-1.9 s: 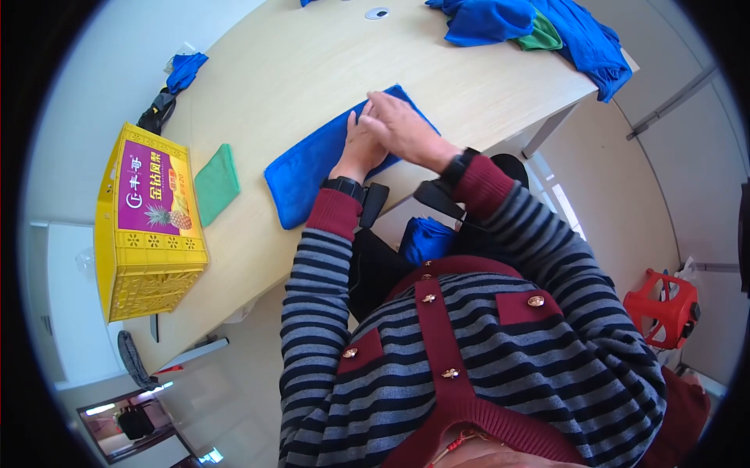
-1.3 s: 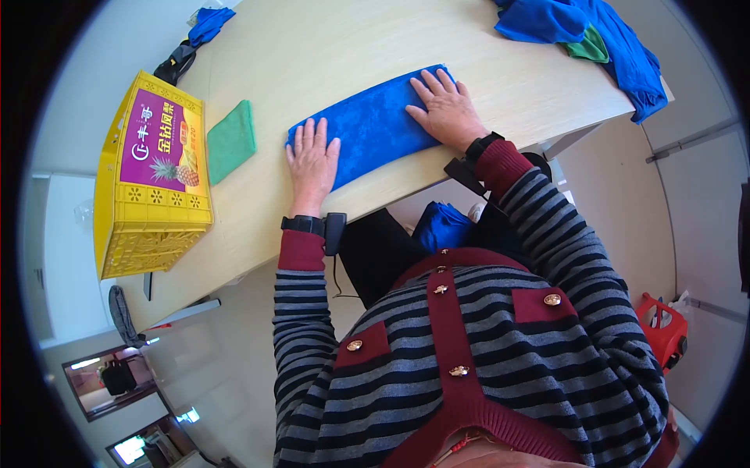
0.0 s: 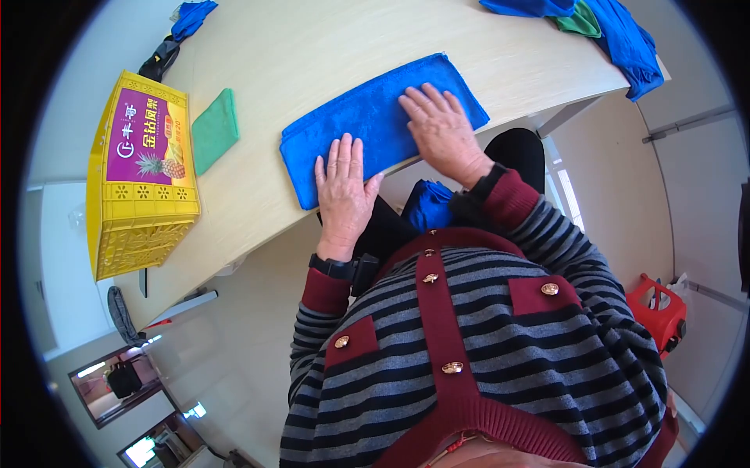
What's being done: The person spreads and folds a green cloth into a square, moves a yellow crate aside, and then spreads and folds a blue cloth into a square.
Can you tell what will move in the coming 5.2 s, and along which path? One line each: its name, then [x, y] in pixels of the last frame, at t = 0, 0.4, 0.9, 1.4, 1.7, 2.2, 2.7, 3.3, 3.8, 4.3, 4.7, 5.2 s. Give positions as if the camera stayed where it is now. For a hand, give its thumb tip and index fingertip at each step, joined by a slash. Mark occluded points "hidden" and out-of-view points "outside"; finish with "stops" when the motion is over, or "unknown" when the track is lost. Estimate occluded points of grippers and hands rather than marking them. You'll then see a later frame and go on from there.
blue square cloth: [381, 122] [381, 122] [381, 122] [381, 122] [381, 122] [379, 126] [374, 125] [372, 130] [377, 129] [377, 129] [374, 129] outside
left hand: [377, 175]/[357, 140] [361, 182]/[335, 151] [363, 139]/[348, 112] [312, 154]/[290, 139] [307, 156]/[290, 161] [299, 151]/[302, 145] [292, 152]/[282, 146] [301, 153]/[295, 148] [297, 144]/[293, 140] [287, 146]/[283, 136] [280, 161]/[276, 154] [152, 37]/[150, 32]
right hand: [410, 125]/[402, 99] [468, 98]/[466, 73] [383, 122]/[377, 92] [430, 107]/[431, 76] [382, 130]/[381, 93] [361, 140]/[362, 102] [383, 113]/[376, 91] [401, 81]/[392, 70] [413, 71]/[403, 62] [429, 76]/[420, 65] [443, 74]/[437, 66] unknown

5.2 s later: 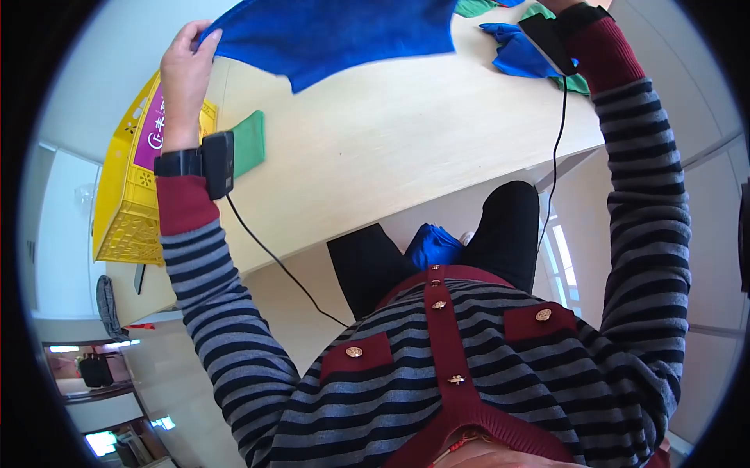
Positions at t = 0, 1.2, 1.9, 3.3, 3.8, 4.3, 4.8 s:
blue square cloth: [340, 29] [373, 142] stops
left hand: [222, 41]/[220, 35] [349, 127]/[352, 117] [387, 110]/[383, 89] [368, 135]/[371, 110] [338, 106]/[336, 86] [329, 152]/[328, 126] [312, 119]/[304, 101]
right hand: outside [371, 142]/[368, 122] [405, 171]/[400, 151] [371, 193]/[363, 162] [353, 219]/[337, 190] stops

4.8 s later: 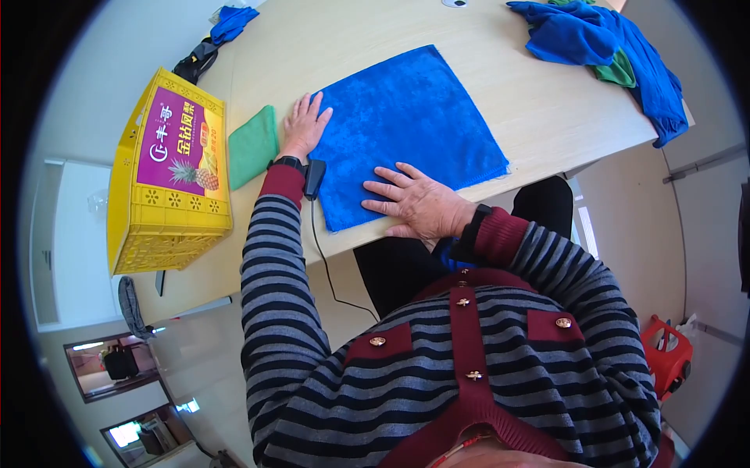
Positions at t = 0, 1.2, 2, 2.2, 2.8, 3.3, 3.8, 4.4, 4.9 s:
left hand: [330, 113]/[319, 93] [456, 69]/[448, 46] [380, 99]/[367, 77] [383, 133]/[374, 104] [362, 161]/[352, 135] [369, 183]/[355, 156] [372, 201]/[359, 171] [360, 174]/[345, 147] [362, 136]/[349, 114]
right hand: [386, 233]/[366, 203] [465, 186]/[460, 149] unknown

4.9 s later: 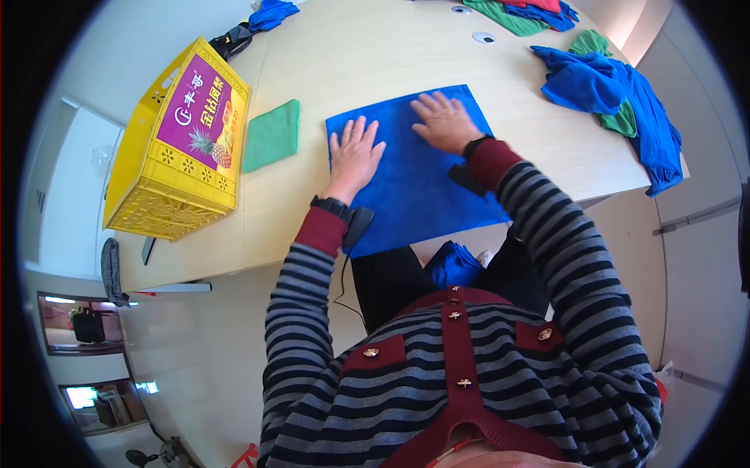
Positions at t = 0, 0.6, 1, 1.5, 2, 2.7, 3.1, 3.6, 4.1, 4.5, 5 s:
blue square cloth: [415, 168] [415, 168] [415, 168] [415, 168] [415, 168] [420, 167] [416, 174] [409, 145] [409, 146] [408, 151] [421, 172]
left hand: [382, 144]/[373, 122] [372, 127]/[358, 109] [347, 150]/[332, 131] [403, 201]/[393, 172] [379, 250]/[380, 213] [361, 247]/[372, 228] [345, 250]/[354, 238] [338, 138]/[334, 136] [334, 159]/[322, 142] [343, 192]/[327, 173] [345, 218]/[328, 199]
right hand: [416, 125]/[417, 101] [435, 106]/[438, 87] [479, 119]/[482, 99] [436, 186]/[432, 158] [500, 188]/[502, 159] [493, 221]/[481, 189] [508, 210]/[498, 199] [461, 107]/[463, 104] [480, 130]/[483, 116] [494, 159]/[496, 140] [514, 183]/[516, 164]

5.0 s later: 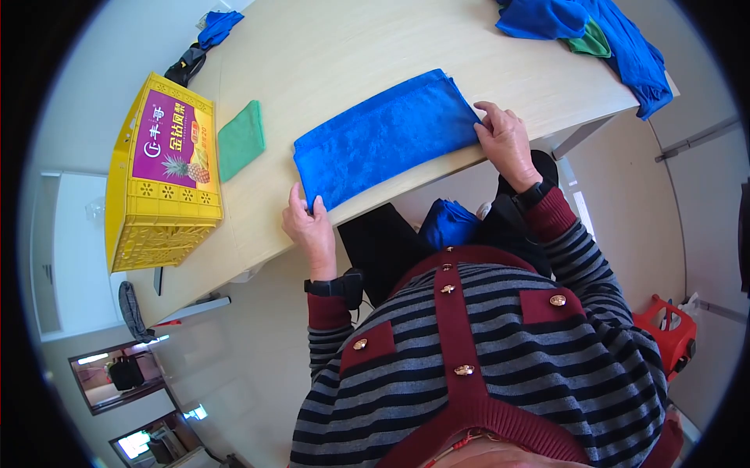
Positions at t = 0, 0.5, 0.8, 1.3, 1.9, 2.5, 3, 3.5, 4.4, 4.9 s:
blue square cloth: [386, 136] [384, 135] [384, 135] [384, 135] [384, 135] [384, 135] [384, 135] [386, 136] [366, 143] [407, 121]
left hand: [317, 200]/[296, 185] [379, 160]/[366, 134] [373, 161]/[357, 134] [335, 163]/[314, 144] [388, 163]/[375, 135] [326, 169]/[307, 152] [316, 168]/[303, 174] [323, 166]/[317, 160] [288, 154]/[265, 132] [409, 92]/[384, 56]
right hand: [480, 124]/[477, 104] [357, 167]/[359, 134] [387, 148]/[388, 115] [427, 108]/[429, 81] [421, 130]/[422, 100] [428, 121]/[429, 90] unknown

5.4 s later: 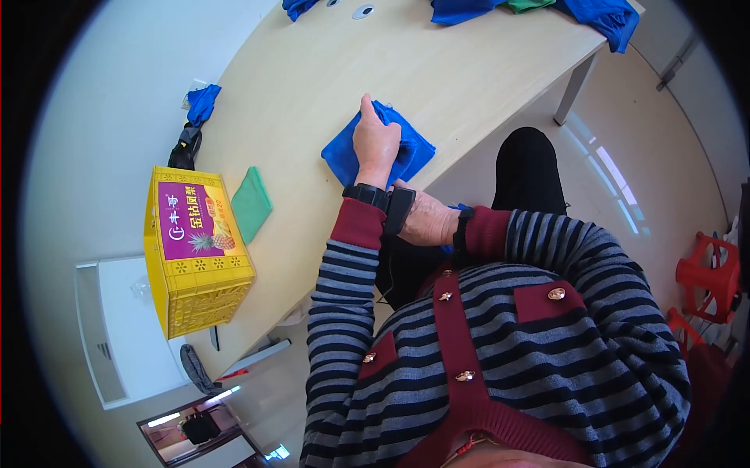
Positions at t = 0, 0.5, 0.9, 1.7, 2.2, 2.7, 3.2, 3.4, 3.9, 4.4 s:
left hand: [388, 125]/[362, 99] [357, 173]/[344, 154] [371, 175]/[351, 153] [363, 182]/[343, 162] [338, 158]/[322, 147] [383, 199]/[360, 174] [371, 210]/[354, 192] [370, 207]/[354, 191] [362, 200]/[355, 183] [363, 205]/[355, 185]
right hand: [394, 225]/[380, 216] [393, 227]/[374, 207] [367, 220]/[358, 202] [362, 149]/[359, 123] [369, 145]/[365, 120] [369, 143]/[365, 119] [371, 198]/[349, 175] [383, 192]/[356, 172] [389, 173]/[366, 157] [415, 153]/[384, 139]

